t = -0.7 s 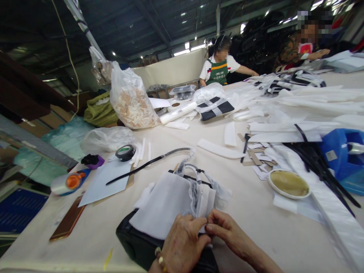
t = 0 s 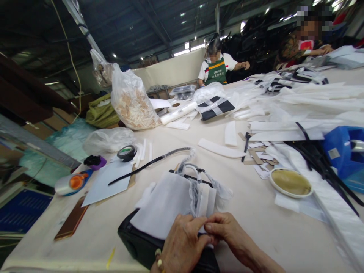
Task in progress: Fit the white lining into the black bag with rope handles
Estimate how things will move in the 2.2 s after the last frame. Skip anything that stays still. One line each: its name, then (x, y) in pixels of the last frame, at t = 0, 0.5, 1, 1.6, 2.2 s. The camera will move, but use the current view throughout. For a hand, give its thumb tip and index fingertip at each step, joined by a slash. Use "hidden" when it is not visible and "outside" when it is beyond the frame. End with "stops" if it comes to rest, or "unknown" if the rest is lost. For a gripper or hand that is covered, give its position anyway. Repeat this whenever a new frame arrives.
left hand: (205, 237)/(210, 224) (198, 229)/(196, 224) (196, 225)/(198, 231) (195, 230)/(200, 231) (193, 227)/(200, 232)

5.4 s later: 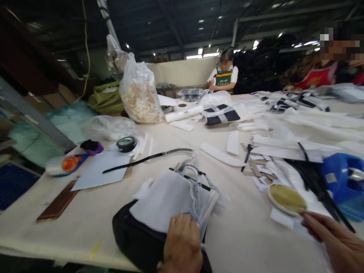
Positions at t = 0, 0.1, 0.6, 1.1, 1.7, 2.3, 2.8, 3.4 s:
left hand: (190, 229)/(195, 237) (190, 230)/(196, 237) (189, 229)/(195, 237) (188, 231)/(195, 238) (185, 231)/(192, 227) (187, 229)/(190, 233) (188, 229)/(192, 233) (189, 229)/(193, 233)
right hand: (303, 218)/(299, 218) (256, 229)/(251, 228) (200, 230)/(202, 243) (194, 226)/(201, 239) (191, 224)/(198, 237) (198, 233)/(201, 234) (200, 228)/(198, 236) (195, 225)/(191, 225)

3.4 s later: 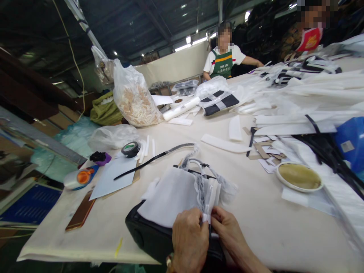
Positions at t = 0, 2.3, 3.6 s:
left hand: (199, 221)/(204, 224) (143, 196)/(144, 190) (215, 259)/(196, 227)

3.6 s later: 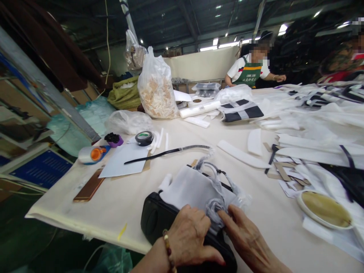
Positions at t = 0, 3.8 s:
black handbag with white lining and wrapped handles: (189, 209) (195, 201)
long black strap with clear plastic sleeve: (168, 152) (159, 140)
left hand: (227, 271)/(207, 232) (197, 156)/(191, 157)
right hand: (231, 222)/(218, 214) (214, 186)/(213, 177)

